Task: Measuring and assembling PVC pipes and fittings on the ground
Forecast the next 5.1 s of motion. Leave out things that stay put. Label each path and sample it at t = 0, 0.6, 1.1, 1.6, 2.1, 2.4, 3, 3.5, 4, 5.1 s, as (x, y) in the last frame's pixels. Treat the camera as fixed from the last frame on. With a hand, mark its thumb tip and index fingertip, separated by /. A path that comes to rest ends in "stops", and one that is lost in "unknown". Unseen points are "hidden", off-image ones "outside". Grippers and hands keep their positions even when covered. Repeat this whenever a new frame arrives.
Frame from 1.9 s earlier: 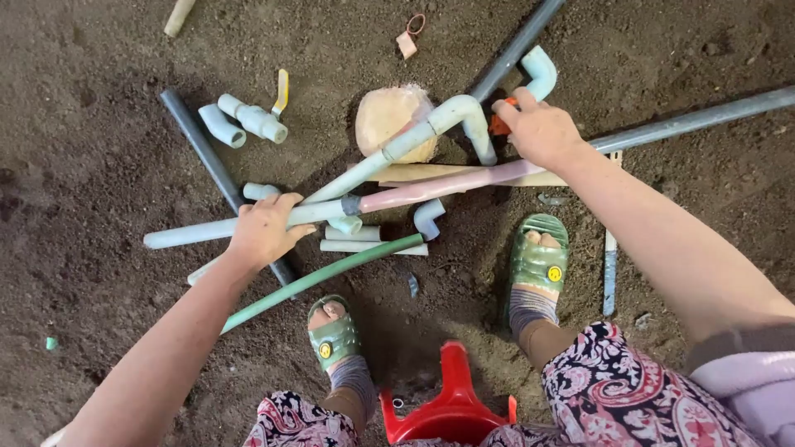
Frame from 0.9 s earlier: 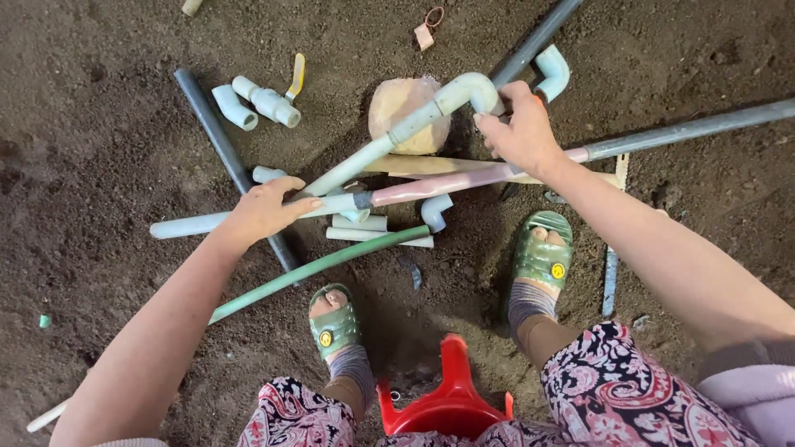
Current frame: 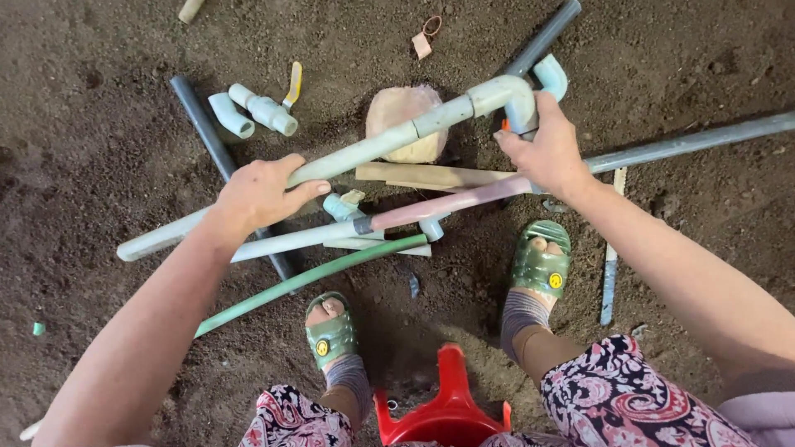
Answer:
long pale green PVC pipe: (292, 179) (278, 158) (298, 171) (283, 162) (324, 202) (312, 182) (300, 169) (312, 181) (305, 177) (290, 176)
pale PVC elbow with short pipe stubs: (512, 91) (535, 61) (560, 37) (581, 64) (620, 100) (578, 67) (584, 66) (570, 69) (577, 67) (620, 51)
left hand: (327, 183)/(303, 177) (316, 169)/(282, 155) (312, 174)/(295, 207) (329, 179)/(276, 157) (358, 212)/(324, 220) (356, 190)/(319, 183) (333, 173)/(300, 185) (357, 194)/(340, 164) (338, 187)/(331, 159) (303, 191)/(297, 164)
right hand: (503, 134)/(528, 103) (517, 110)/(542, 88) (530, 85)/(562, 48) (630, 15)/(564, 66) (583, 27)/(617, 26) outside/(623, 2) (552, 131)/(567, 75) (540, 114)/(563, 69) (546, 111)/(569, 71) (590, 94)/(611, 58)

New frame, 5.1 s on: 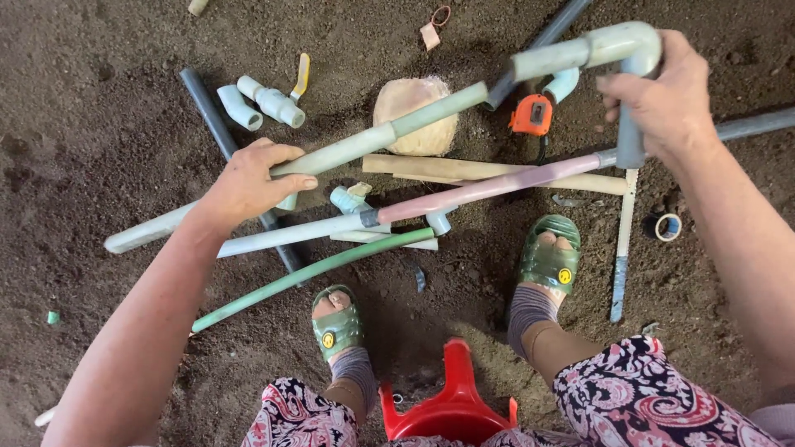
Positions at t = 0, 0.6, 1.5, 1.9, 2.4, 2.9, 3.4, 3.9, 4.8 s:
long pale green PVC pipe: (298, 169) (300, 169) (312, 174) (317, 172) (323, 170) (324, 167) (322, 164) (327, 161) (306, 170)
pale PVC elbow with short pipe stubs: (636, 41) (607, 64) (611, 59) (585, 68) (568, 78) (573, 73) (507, 93) (495, 95) (492, 98)
left hand: (312, 183)/(305, 157) (305, 189)/(299, 158) (314, 191)/(313, 169) (333, 186)/(329, 158) (356, 183)/(352, 153) (356, 171)/(357, 158) (345, 166)/(341, 148) (344, 170)/(332, 144) (354, 178)/(350, 175)
right hand: (604, 85)/(627, 47) (577, 101)/(600, 69) (580, 101)/(601, 63) (555, 110)/(576, 69) (541, 118)/(559, 78) (551, 118)/(565, 72) (495, 121)/(508, 80) (525, 116)/(541, 75) (539, 139)/(538, 125)

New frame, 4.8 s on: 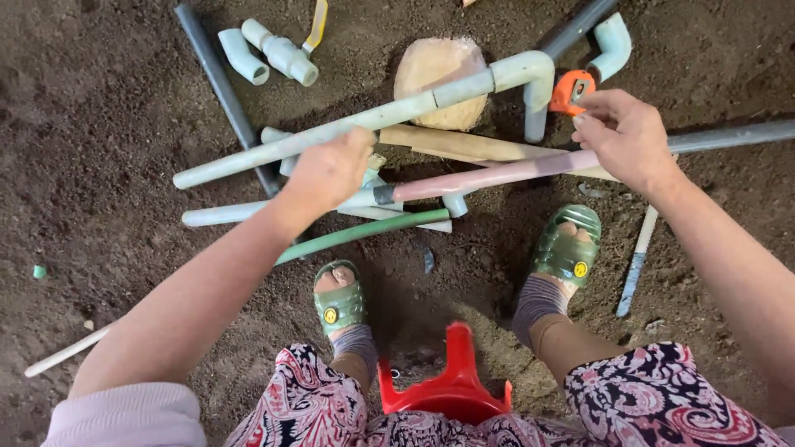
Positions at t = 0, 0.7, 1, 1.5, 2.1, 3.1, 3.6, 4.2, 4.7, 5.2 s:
long pale green PVC pipe: (317, 135) (317, 135) (317, 135) (317, 135) (317, 135) (314, 135) (329, 84) (356, 84) (382, 85) (374, 77)
pale PVC elbow with short pipe stubs: (534, 67) (534, 67) (534, 67) (534, 67) (534, 67) (533, 67) outside (616, 16) (650, 6) (654, 3)
small blue PVC elbow: (455, 204) (455, 204) (455, 204) (471, 194) (464, 202) stops
blue PVC valve with cream handle: (371, 175) (368, 184) (369, 185) (369, 186) (369, 187) (354, 179) stops
left hand: (369, 147)/(364, 144) (366, 176)/(354, 171) (374, 180)/(369, 171) (375, 183)/(372, 174) (370, 180)/(368, 170) (298, 157)/(290, 127) (317, 107)/(312, 74) (363, 104)/(364, 65) (379, 106)/(388, 63) (369, 109)/(373, 56)
right hand: (580, 121)/(579, 104) (542, 169)/(544, 149) (497, 195)/(488, 182) (474, 228)/(463, 210) (444, 255)/(453, 249) (528, 127)/(547, 99) (584, 63)/(599, 40) (615, 96)/(642, 61) (611, 77)/(599, 74) (567, 120)/(560, 75)

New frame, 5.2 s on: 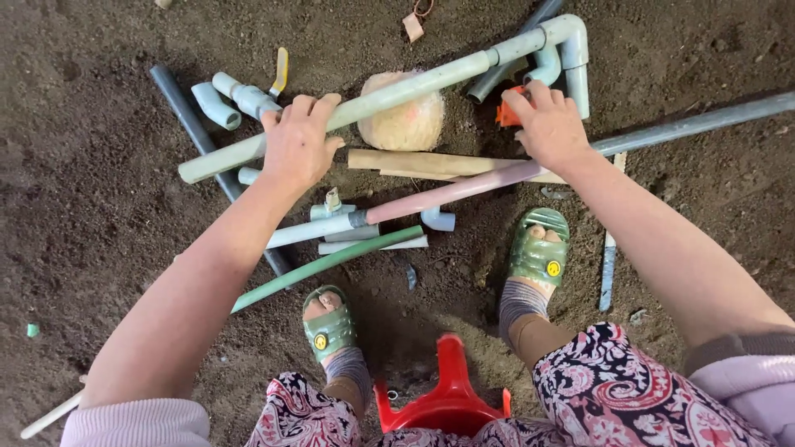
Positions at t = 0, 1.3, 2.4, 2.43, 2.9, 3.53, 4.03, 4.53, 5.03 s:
long pale green PVC pipe: (338, 115) (357, 128) stops
orange tape measure: (511, 108) (453, 139) (449, 182) (449, 183) (504, 152) (518, 135) (569, 114) (521, 97) (512, 98)
left hand: (338, 144)/(335, 97) (436, 162)/(426, 151) (433, 189)/(425, 180) (432, 188)/(425, 180) (389, 168)/(393, 163) (212, 63)/(242, 64) (170, 99)/(185, 117) (188, 146)/(238, 173) (216, 144)/(251, 166)
right hand: (522, 134)/(508, 95) (448, 171)/(468, 107) (447, 196)/(448, 161) (446, 197)/(446, 162) (494, 178)/(488, 136) (512, 149)/(498, 116) (560, 124)/(546, 101) (522, 105)/(501, 89) (522, 99)/(504, 85)

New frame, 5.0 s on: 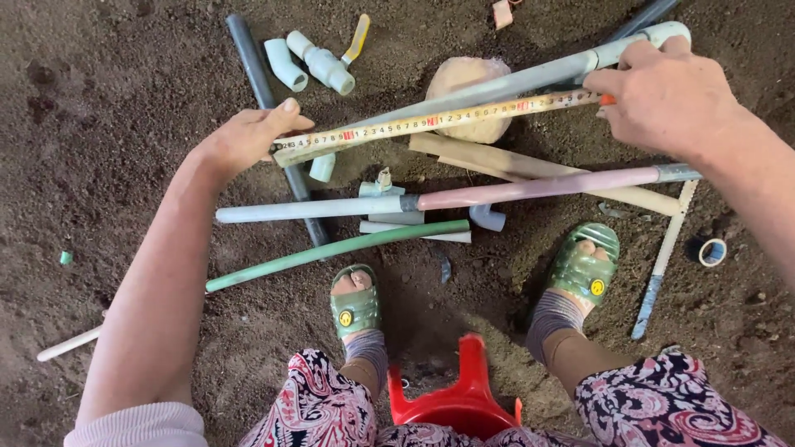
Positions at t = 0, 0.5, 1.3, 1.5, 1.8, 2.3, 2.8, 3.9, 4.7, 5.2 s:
long pale green PVC pipe: (431, 107) (431, 110) (437, 109) (442, 107) (447, 105) (440, 109) (438, 109) (435, 117) (441, 115) (450, 111)
pale PVC elbow with short pipe stubs: (672, 34) (669, 33) (674, 32) (681, 34) (680, 34) (665, 47) (605, 48) hidden hidden (616, 48)
left hand: (294, 98)/(314, 128) (339, 104)/(330, 134) (362, 116)/(334, 126) (362, 120)/(343, 142) (361, 129)/(330, 137) (356, 100)/(351, 132) (358, 104)/(344, 139) (357, 120)/(339, 133) (373, 158)/(351, 147) (367, 160)/(334, 153)
right hand: (605, 103)/(587, 85) (604, 106)/(588, 86) (607, 103)/(588, 91) (618, 117)/(591, 99) (611, 111)/(586, 99) (599, 115)/(581, 95) (619, 100)/(597, 91) (630, 79)/(622, 95) (635, 90)/(622, 95) (612, 115)/(590, 92)

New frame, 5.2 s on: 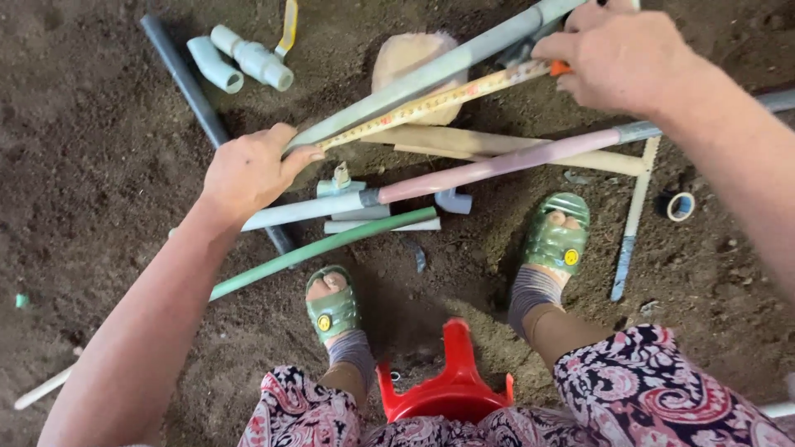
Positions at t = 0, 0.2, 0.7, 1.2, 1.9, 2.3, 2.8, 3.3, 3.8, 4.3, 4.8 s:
pale PVC elbow with short pipe stubs: (559, 6) outside (573, 2) (567, 2) (627, 0) stops
orange tape measure: (562, 67) (597, 57) (580, 21) (569, 31) (597, 106) (582, 95) (544, 101) (512, 107) (483, 112) (467, 119) (562, 116)
left hand: (318, 155)/(283, 151) (308, 158)/(277, 151) (301, 153)/(272, 149) (302, 153)/(274, 150) (303, 157)/(275, 150) (305, 157)/(277, 150) (302, 155)/(278, 155) (299, 152)/(272, 150) (305, 155)/(274, 151) stops
right hand: (563, 78)/(539, 56) (585, 78)/(573, 43) (552, 37)/(565, 21) (541, 39)/(573, 31) (560, 93)/(560, 105) (556, 90)/(564, 105) (552, 25)/(556, 36) (557, 23)/(562, 33) (540, 33)/(550, 41) (455, 139)/(460, 110) (526, 99)/(522, 92)

